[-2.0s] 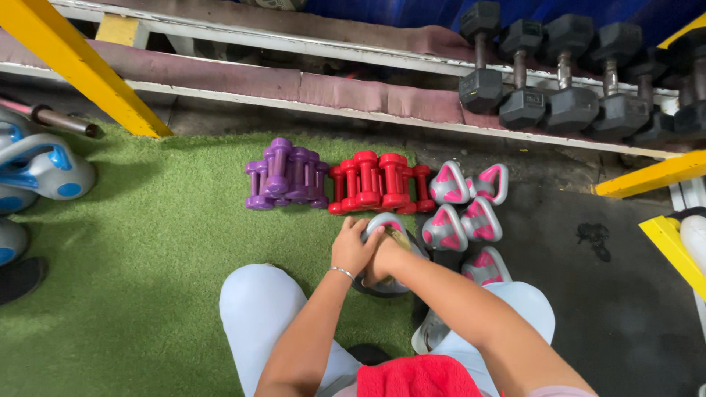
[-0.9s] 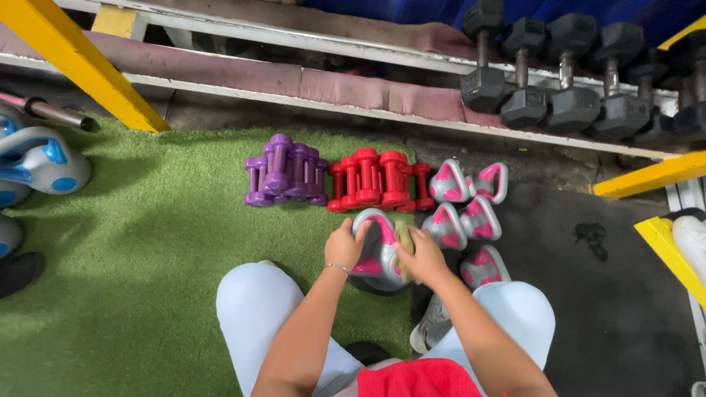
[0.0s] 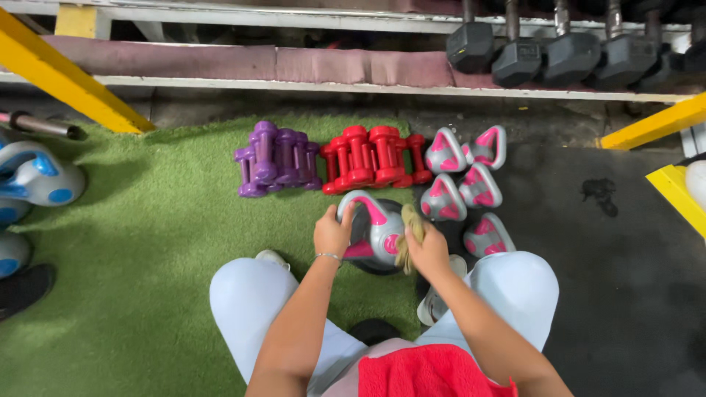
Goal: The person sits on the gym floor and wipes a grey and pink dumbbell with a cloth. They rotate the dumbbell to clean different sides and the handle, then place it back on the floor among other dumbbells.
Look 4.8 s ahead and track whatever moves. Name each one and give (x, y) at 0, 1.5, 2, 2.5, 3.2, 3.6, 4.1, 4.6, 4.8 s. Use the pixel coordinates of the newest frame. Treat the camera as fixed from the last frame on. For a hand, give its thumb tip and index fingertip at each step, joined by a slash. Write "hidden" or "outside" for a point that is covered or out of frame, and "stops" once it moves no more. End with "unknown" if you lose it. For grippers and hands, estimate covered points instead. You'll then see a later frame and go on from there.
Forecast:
olive green cloth: (409, 235) (400, 209) (404, 247) (405, 227) (408, 240) (391, 213) (396, 210) (394, 209) (392, 215)
left hand: (354, 205)/(342, 219) (351, 208)/(344, 225) (339, 226)/(352, 239) (335, 225)/(347, 240) (342, 214)/(348, 228) (358, 203)/(353, 215) (360, 197)/(353, 210) (339, 270)/(332, 277) (388, 325)/(373, 314)
right hand: (407, 228)/(414, 229) (382, 207)/(408, 205) (412, 228)/(408, 236) (406, 217)/(406, 219) (400, 250)/(415, 225) (377, 218)/(389, 193) (380, 211)/(392, 193) (382, 215)/(388, 193) (380, 221)/(385, 197)

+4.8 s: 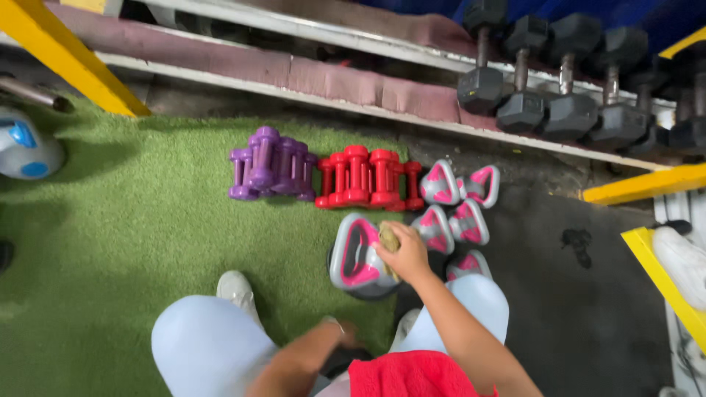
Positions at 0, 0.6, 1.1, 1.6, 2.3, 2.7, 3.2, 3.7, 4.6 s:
grey and pink kettlebell: (362, 255) (355, 316) (380, 282) (384, 268) (377, 254) (385, 261) (386, 261) (398, 264) (391, 265)
olive green cloth: (388, 241) (387, 298) (411, 265) (413, 249) (416, 248) (410, 245) (422, 255) (434, 272) (406, 239)
left hand: (370, 349)/(354, 336) (347, 346)/(338, 330) (325, 350)/(321, 335) (389, 265)/(365, 228) (375, 226)/(361, 227) (381, 230)/(366, 232) (383, 233)/(371, 233) (396, 258)/(383, 246) (386, 256)/(383, 242)
right hand: (376, 246)/(383, 223) (367, 309)/(378, 280) (396, 275)/(404, 254) (394, 257)/(407, 238) (396, 267)/(404, 238) (394, 247)/(404, 230) (411, 265)/(413, 245) (429, 258)/(428, 260) (409, 231)/(405, 236)

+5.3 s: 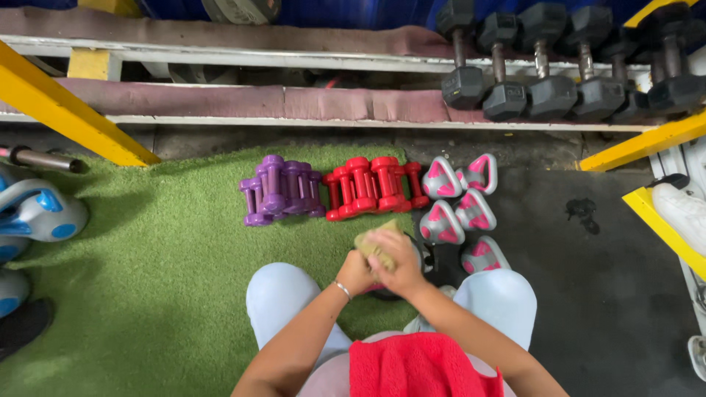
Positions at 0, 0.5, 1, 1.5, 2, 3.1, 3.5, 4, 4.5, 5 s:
olive green cloth: (377, 244) (397, 246) (413, 237) (409, 239) (387, 247) (409, 239) (395, 241) (413, 239) (374, 265) (396, 249)
left hand: (386, 264)/(381, 250) (393, 270)/(388, 260) (399, 269)/(394, 259) (396, 271)/(389, 261) (393, 272)/(386, 267) (385, 277)/(381, 264) (385, 274)/(381, 260) (386, 276)/(379, 260) (383, 278)/(377, 261) (383, 278)/(381, 266)
right hand: (367, 257)/(369, 237) (393, 240)/(393, 240) (413, 237)/(415, 250) (412, 237)/(411, 239) (388, 248)/(386, 237) (411, 237)/(411, 245) (386, 238)/(384, 237) (416, 239)/(417, 246) (372, 280)/(370, 259) (394, 253)/(394, 249)

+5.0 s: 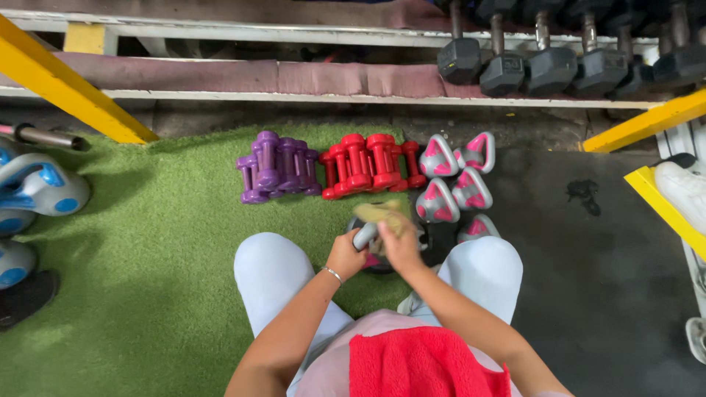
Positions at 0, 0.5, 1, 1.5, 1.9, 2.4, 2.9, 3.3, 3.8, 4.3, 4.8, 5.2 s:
grey and pink kettlebell: (377, 244) (380, 239) (388, 235) (383, 239) (389, 234) (382, 241) (382, 241) (373, 236) (373, 240) (378, 240) (377, 239) (383, 247)
olive green cloth: (381, 215) (393, 207) (343, 230) (406, 210) (348, 229) (390, 208) (383, 208) (407, 232) (372, 205) (395, 218) (406, 213) (382, 216)
left hand: (370, 247)/(369, 236) (370, 248)/(367, 234) (364, 250)/(361, 241) (369, 246)/(366, 233) (368, 248)/(370, 236) (368, 244)/(365, 230) (367, 245)/(365, 233) (367, 241)/(361, 230) (360, 226)/(356, 227) (377, 241)/(369, 235) (366, 230)/(361, 232) (382, 248)/(372, 242)
right hand: (378, 218)/(379, 216) (392, 207)/(400, 213) (330, 254)/(334, 243) (404, 213)/(412, 233) (335, 257)/(338, 240) (388, 209)/(398, 222) (385, 207)/(393, 211) (397, 251)/(406, 239) (366, 205)/(377, 202) (392, 225)/(396, 211) (400, 213)/(406, 221) (371, 220)/(373, 214)

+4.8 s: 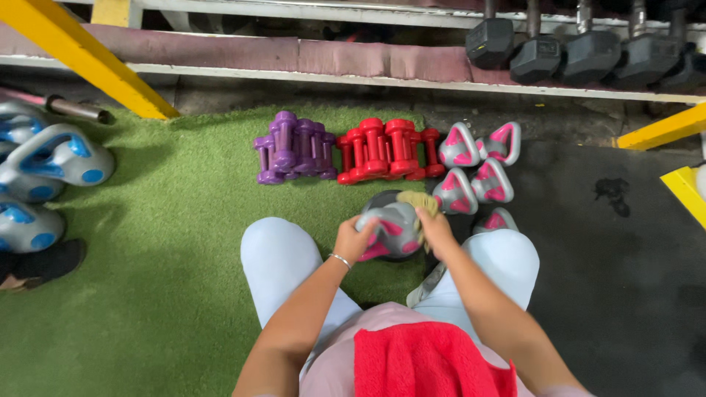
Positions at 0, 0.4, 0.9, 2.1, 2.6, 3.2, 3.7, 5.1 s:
grey and pink kettlebell: (389, 230) (394, 239) (380, 228) (396, 236) (390, 235) (383, 233) (400, 237) (409, 230)
olive green cloth: (420, 206) (395, 208) (418, 209) (390, 201) (413, 217) (409, 218) (399, 200) (369, 214)
left hand: (379, 221)/(373, 222) (393, 240)/(384, 233) (367, 210)/(367, 227) (394, 237)/(383, 226) (395, 241)/(385, 229) (379, 228)/(375, 217) (382, 240)/(384, 227) (384, 239)/(379, 228)
right hand: (414, 206)/(420, 215) (384, 211)/(387, 205) (407, 226)/(423, 213) (391, 199)/(406, 221) (412, 227)/(410, 219) (401, 232)/(404, 225) (399, 199)/(413, 205) (358, 232)/(361, 221)

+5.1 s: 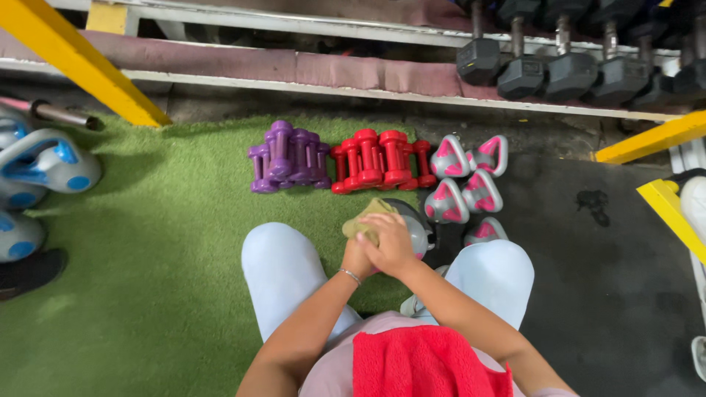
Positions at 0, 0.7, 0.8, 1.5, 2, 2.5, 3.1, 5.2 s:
grey and pink kettlebell: (405, 236) (384, 241) (404, 239) (384, 241) (390, 244) (385, 244) (386, 245) (389, 251)
olive green cloth: (368, 219) (375, 219) (367, 225) (410, 225) (386, 212) (402, 224) (410, 224) (410, 220)
right hand: (357, 237)/(360, 226) (376, 234)/(376, 216) (358, 253)/(358, 232) (408, 245)/(410, 228) (386, 220)/(387, 214) (396, 238)/(402, 220) (399, 246)/(408, 223) (400, 243)/(413, 220)

